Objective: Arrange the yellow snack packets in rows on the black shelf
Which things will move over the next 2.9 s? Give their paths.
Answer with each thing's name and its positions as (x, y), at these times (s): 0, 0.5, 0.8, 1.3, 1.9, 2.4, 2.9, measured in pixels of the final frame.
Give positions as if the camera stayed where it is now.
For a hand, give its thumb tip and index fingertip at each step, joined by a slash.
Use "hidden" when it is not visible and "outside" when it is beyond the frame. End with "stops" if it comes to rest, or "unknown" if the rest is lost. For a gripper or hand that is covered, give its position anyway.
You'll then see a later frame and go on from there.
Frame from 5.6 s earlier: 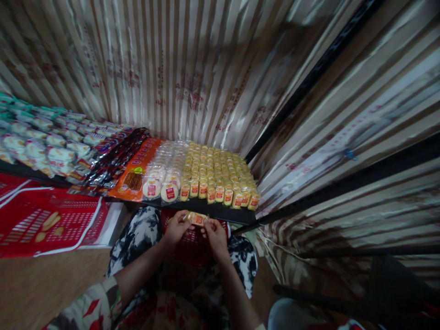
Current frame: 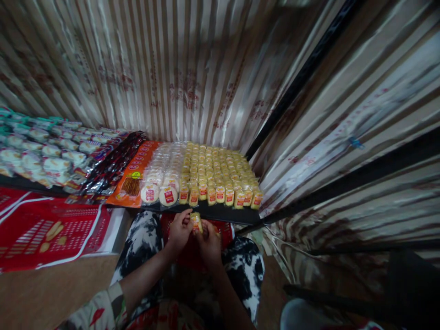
yellow snack packet with red label: (196, 223) (203, 201) (203, 200) (204, 198) stops
left hand: (191, 222)/(192, 212) (197, 214)/(199, 199) (198, 214)/(201, 199) (200, 215)/(204, 203) (203, 214)/(205, 202) (208, 212)/(208, 201) (208, 209)/(208, 200)
right hand: (198, 229)/(199, 220) (204, 207)/(206, 201) (206, 206)/(208, 201) (207, 205)/(209, 203) (210, 207)/(208, 200) (213, 206)/(213, 196) (213, 205)/(215, 195)

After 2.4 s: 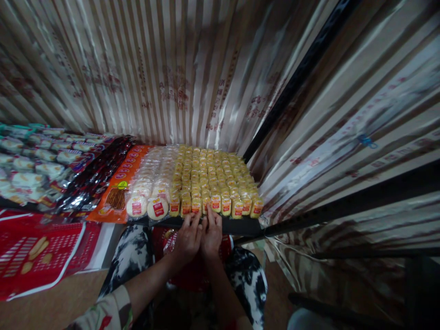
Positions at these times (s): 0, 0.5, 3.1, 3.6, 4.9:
yellow snack packet with red label: hidden hidden hidden (195, 248) (202, 253)
left hand: (200, 226)/(201, 213) (201, 224)/(201, 211) (186, 258)/(191, 251) (189, 258)/(190, 244) (197, 257)/(196, 247)
right hand: (207, 218)/(208, 206) (207, 218)/(209, 205) (194, 244)/(194, 243) (195, 257)/(196, 250) (213, 261)/(213, 248)

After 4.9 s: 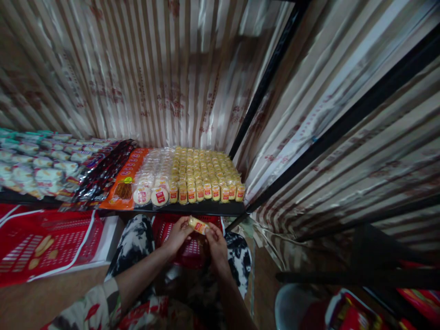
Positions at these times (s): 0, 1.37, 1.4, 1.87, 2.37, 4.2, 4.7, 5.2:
yellow snack packet with red label: (198, 225) (209, 205) (209, 204) (207, 196) stops
left hand: (194, 226)/(193, 221) (205, 219)/(210, 211) (206, 219)/(210, 209) (208, 212)/(211, 202) (209, 208)/(212, 200) unknown
right hand: (207, 229)/(206, 224) (211, 208)/(213, 201) (211, 207)/(214, 200) (211, 202)/(211, 197) (214, 201)/(213, 193) unknown

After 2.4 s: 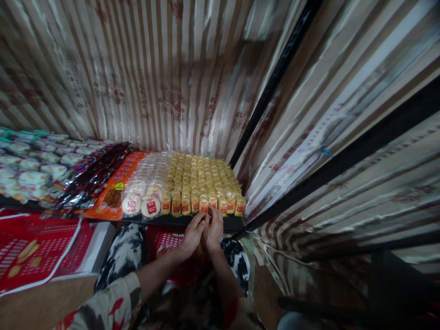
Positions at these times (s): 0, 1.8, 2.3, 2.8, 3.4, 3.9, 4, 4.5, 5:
yellow snack packet with red label: hidden hidden hidden hidden hidden (195, 236) (194, 235) (200, 237) (214, 232)

